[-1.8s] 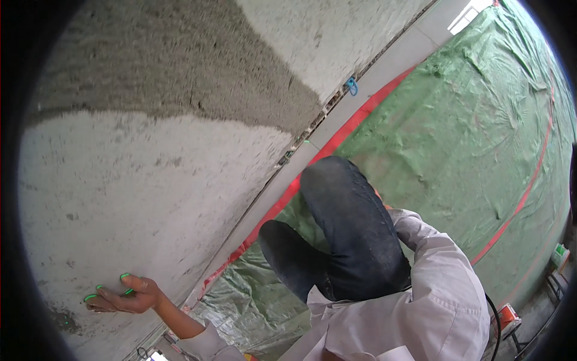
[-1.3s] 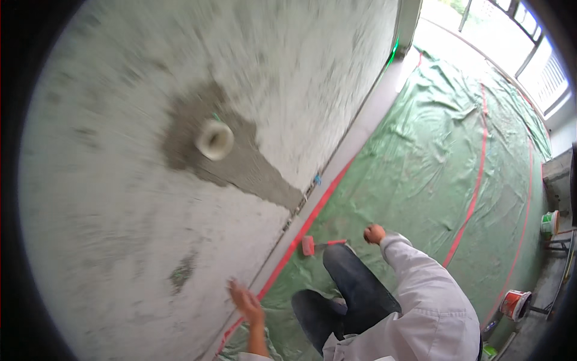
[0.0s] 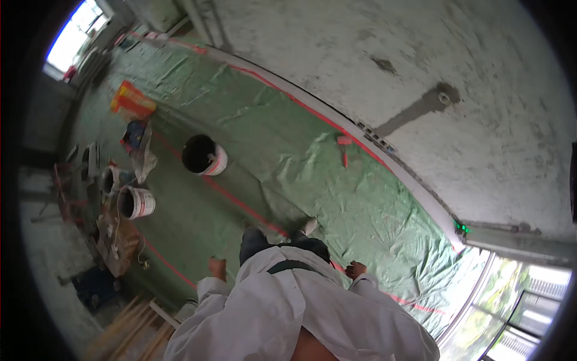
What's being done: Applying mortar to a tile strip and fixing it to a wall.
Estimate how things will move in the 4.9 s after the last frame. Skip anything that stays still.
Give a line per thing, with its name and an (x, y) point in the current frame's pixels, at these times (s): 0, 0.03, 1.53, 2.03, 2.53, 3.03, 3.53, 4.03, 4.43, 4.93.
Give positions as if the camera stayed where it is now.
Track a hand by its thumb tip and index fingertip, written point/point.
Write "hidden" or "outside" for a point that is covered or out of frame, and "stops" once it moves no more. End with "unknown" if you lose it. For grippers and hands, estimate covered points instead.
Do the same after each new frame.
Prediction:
long grey tile strip: hidden hidden (181, 322) (181, 322) (181, 322) (192, 326) (190, 323) (193, 331) (219, 354) (243, 352)
left hand: (227, 258)/(221, 254) (223, 257)/(217, 253) (199, 303)/(197, 311) (235, 289)/(239, 291) (213, 332)/(217, 336) (184, 303)/(191, 298) (177, 314)/(183, 309) (184, 302)/(188, 298) outside/(217, 354) (241, 354)/(252, 349)
right hand: (355, 259)/(352, 261) (349, 256)/(347, 257) (175, 171)/(177, 172) (162, 219)/(163, 217) (156, 289)/(157, 287) (190, 325)/(188, 333) (189, 324)/(191, 332) (181, 325)/(186, 335) (195, 347)/outside (225, 357)/(229, 357)

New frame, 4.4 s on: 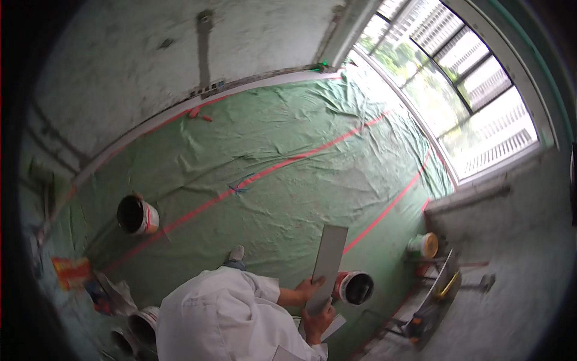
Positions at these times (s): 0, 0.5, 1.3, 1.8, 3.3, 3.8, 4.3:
long grey tile strip: (323, 282) (292, 203) (266, 229) (272, 205) (234, 89) (232, 93) (230, 93)
left hand: (325, 280)/(322, 282) (278, 185)/(287, 188) (172, 217)/(164, 223) (189, 190)/(185, 195) (221, 87)/(220, 91) (223, 91)/(222, 94) (223, 93)/(222, 94)
right hand: (304, 309)/(332, 298) (305, 244)/(311, 244) (288, 230)/(284, 225) (292, 204)/(290, 201) (279, 71)/(275, 70) (266, 77)/(264, 77) (260, 79)/(258, 78)

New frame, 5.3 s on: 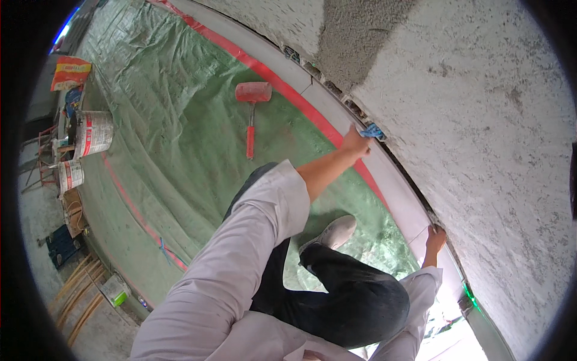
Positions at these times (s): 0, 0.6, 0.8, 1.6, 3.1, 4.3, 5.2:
long grey tile strip: (383, 158) (378, 147) (390, 170) (381, 141) (384, 155) (380, 147) (346, 174)
left hand: (369, 137)/(356, 124) (340, 116)/(336, 103) (337, 113)/(323, 102) (353, 123)/(340, 98) (347, 111)/(324, 95) (347, 114)/(345, 118) (311, 160)/(315, 165)
right hand: (430, 226)/(435, 223) (436, 219)/(437, 219) (435, 227)/(436, 229) (441, 230)/(439, 231) (437, 223)/(436, 227) (428, 220)/(434, 219) (392, 258)/(397, 251)

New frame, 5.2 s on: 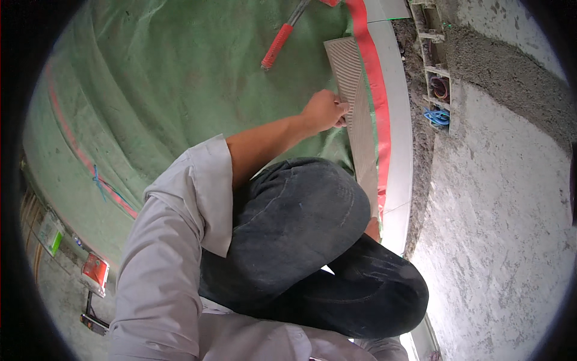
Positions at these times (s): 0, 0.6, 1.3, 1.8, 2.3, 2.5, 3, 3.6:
long grey tile strip: (359, 131) (349, 79) stops
red rubber mallet: (296, 16) (296, 16) (336, 37) (332, 57) (263, 74) stops
left hand: (346, 107)/(345, 113) (185, 44)/(170, 29) (175, 45)/(162, 29) (173, 45)/(160, 30) (181, 44)/(167, 28) stops
right hand: (363, 225)/(370, 220) (345, 76)/(342, 74) (349, 61)/(362, 65) (345, 85)/(358, 80) (278, 94)/(284, 83) (358, 55)/(378, 45) (371, 51)/(374, 43) (400, 89)/(399, 88)

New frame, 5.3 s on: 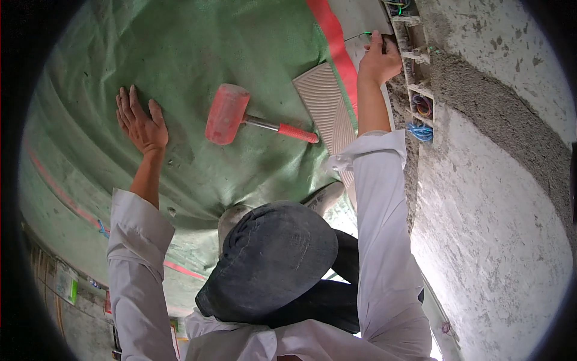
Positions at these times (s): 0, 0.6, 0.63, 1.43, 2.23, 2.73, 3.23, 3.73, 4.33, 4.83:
long grey tile strip: (335, 126) (335, 126) (335, 126) (330, 147) (345, 153) (385, 265) hidden hidden hidden hidden
left hand: (152, 99)/(133, 85) (152, 99)/(133, 86) (151, 101)/(131, 87) (138, 104)/(121, 91) (191, 157)/(171, 135) (255, 227)/(251, 213) outside unknown
right hand: (375, 32)/(373, 39) (373, 39)/(379, 40) (367, 45)/(376, 45) (341, 197)/(365, 176) (352, 200)/(372, 179) (380, 250)/(406, 225) outside outside unknown

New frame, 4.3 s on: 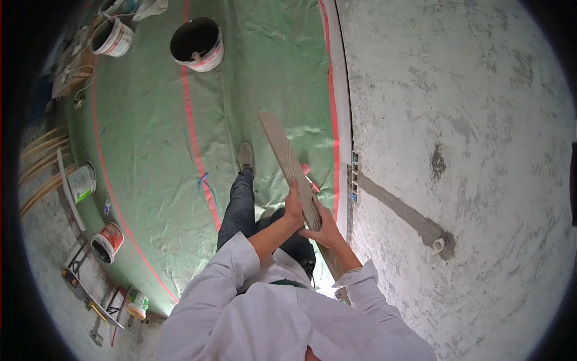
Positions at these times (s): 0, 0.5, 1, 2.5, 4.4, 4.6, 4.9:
long grey tile strip: (305, 199) (341, 112) (350, 105) (349, 85) stops
left hand: (290, 178)/(309, 181) (260, 124)/(260, 129) (265, 143)/(264, 149) (346, 74)/(340, 71) stops
right hand: (302, 234)/(318, 199) (333, 128)/(344, 114) (344, 115)/(353, 108) (352, 117)/(361, 115) stops

